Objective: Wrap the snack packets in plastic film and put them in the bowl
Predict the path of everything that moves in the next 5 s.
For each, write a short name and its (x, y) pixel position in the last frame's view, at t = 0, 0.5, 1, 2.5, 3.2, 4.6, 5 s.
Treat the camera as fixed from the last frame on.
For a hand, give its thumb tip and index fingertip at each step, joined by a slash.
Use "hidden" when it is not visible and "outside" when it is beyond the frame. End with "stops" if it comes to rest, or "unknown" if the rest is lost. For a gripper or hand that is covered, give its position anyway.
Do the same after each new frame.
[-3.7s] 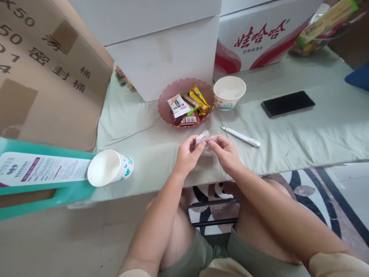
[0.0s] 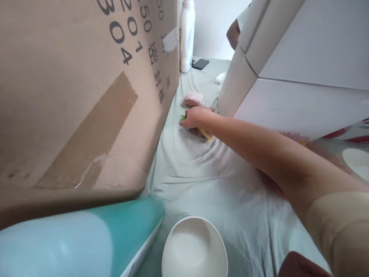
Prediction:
yellow snack packet with black stripe: (206, 135) (206, 135) (231, 176) outside outside (354, 246) (343, 239)
clear plastic film sheet: hidden (212, 141) (224, 165) (313, 216) (304, 213) (298, 213) (294, 213)
white utility knife: hidden hidden hidden (368, 213) (352, 234) outside outside
pink wrapped snack packet: (194, 99) (187, 104) (205, 127) stops
right hand: (182, 125)/(187, 119) (192, 113)/(189, 103) (217, 171)/(214, 143) outside outside outside outside

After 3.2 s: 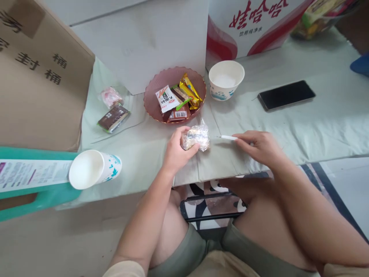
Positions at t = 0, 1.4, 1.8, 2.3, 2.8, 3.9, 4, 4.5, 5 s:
yellow snack packet with black stripe: (195, 138) (202, 143) (202, 142) (202, 144) (199, 154) (195, 152) (196, 153) (196, 85) (170, 80)
clear plastic film sheet: (199, 136) (197, 138) (195, 139) (198, 138) (195, 150) (201, 155) (201, 155) (201, 150) (196, 147)
white utility knife: (229, 138) (243, 130) (250, 132) stops
left hand: (196, 145)/(189, 129) (170, 143)/(165, 133) (170, 141)/(169, 132) (159, 140)/(159, 130) (184, 172)/(187, 171) (183, 136)/(189, 138) (179, 135)/(186, 136) (182, 150)/(182, 137) (183, 151)/(184, 138)
right hand: (236, 139)/(230, 139) (236, 136)/(229, 133) (213, 162)/(204, 132) (237, 152)/(230, 145) (222, 178)/(218, 172) (197, 163)/(191, 142) (197, 165)/(194, 148) (187, 94)/(193, 76) (194, 177)/(187, 156)

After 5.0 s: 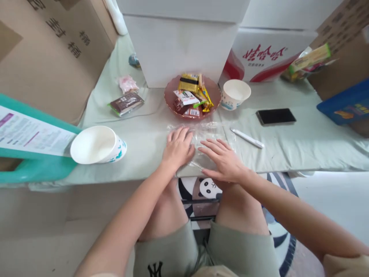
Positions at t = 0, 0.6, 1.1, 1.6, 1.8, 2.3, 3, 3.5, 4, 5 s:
clear plastic film sheet: (200, 146) (206, 153) (207, 157) (209, 154) (208, 155) (205, 160) (202, 160) (202, 159) (202, 151) (198, 144)
left hand: (192, 145)/(194, 134) (185, 141)/(182, 130) (181, 166)/(184, 166) (178, 169)/(174, 167) (172, 155)/(168, 159) (172, 147)/(170, 151) (167, 146)/(167, 142) (166, 146)/(172, 148) (173, 141)/(176, 129) (164, 121)/(163, 117)
right hand: (202, 168)/(198, 149) (228, 181)/(212, 172) (235, 199)/(233, 174) (256, 166)/(244, 169) (259, 162)/(245, 168) (242, 163)/(238, 160) (237, 159)/(235, 158) (238, 164)/(225, 162) (228, 159)/(226, 145) (228, 164)/(225, 148)

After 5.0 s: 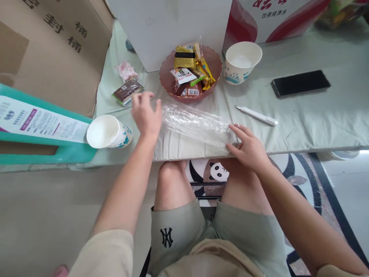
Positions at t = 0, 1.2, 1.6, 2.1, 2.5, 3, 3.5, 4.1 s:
clear plastic film sheet: (197, 125) (202, 143) (201, 135) (206, 131) (205, 137) (221, 154) (217, 156) (217, 157)
left hand: (158, 104)/(156, 99) (193, 165)/(203, 155) (196, 144)/(199, 143) (190, 137)/(190, 131) (183, 141)/(193, 133) (202, 158)/(211, 148) (202, 154)/(208, 153) (204, 155)/(213, 157)
right hand: (228, 144)/(227, 127) (223, 163)/(220, 162) (217, 146)/(218, 130) (222, 132)/(225, 111) (209, 156)/(203, 144) (233, 145)/(228, 147) (227, 177)/(241, 153) (212, 178)/(205, 174)

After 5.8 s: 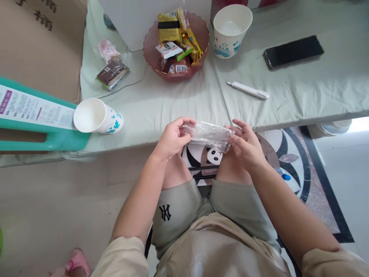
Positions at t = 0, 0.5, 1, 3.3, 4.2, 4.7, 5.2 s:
clear plastic film sheet: (209, 135) (211, 124) (222, 130) hidden hidden hidden hidden
brown, green and white snack packet: (113, 75) (113, 75) (113, 75) (177, 71) (209, 84) (214, 87) (216, 88)
clear plastic film wrapper: hidden hidden hidden (179, 49) (210, 82) (216, 83) (217, 84)
left hand: (190, 139)/(196, 125) (189, 124)/(190, 115) (221, 132)/(218, 125) (173, 86)/(177, 99) (211, 84)/(202, 69) (208, 72)/(210, 77) (217, 85)/(218, 80)
right hand: (227, 137)/(229, 121) (215, 134)/(218, 136) (226, 133)/(231, 119) (164, 49)/(160, 61) (215, 95)/(221, 85) (221, 98)/(219, 99) (225, 98)/(224, 99)

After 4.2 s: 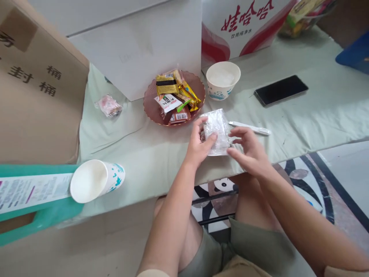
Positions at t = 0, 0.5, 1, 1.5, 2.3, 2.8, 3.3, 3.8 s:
white utility knife: (251, 128) (251, 128) (251, 128) (247, 125) (219, 135) (237, 131) (251, 127) (251, 127)
brown, green and white snack packet: (216, 132) (221, 132) (223, 132) (223, 133) (212, 134) (189, 136) (193, 151) (191, 152)
clear plastic film wrapper: (217, 131) (222, 130) (224, 130) (225, 132) (213, 133) (190, 136) (186, 150) (177, 154)
left hand: (220, 134)/(207, 119) (213, 122)/(215, 124) (223, 130)/(224, 127) (226, 133)/(223, 126) (209, 135)/(208, 130) (186, 140)/(182, 136) (177, 150)/(156, 136) (152, 157)/(147, 145)
right hand: (225, 144)/(229, 132) (231, 144)/(229, 145) (234, 143)/(234, 144) (249, 131)/(251, 124) (227, 144)/(228, 158) unknown

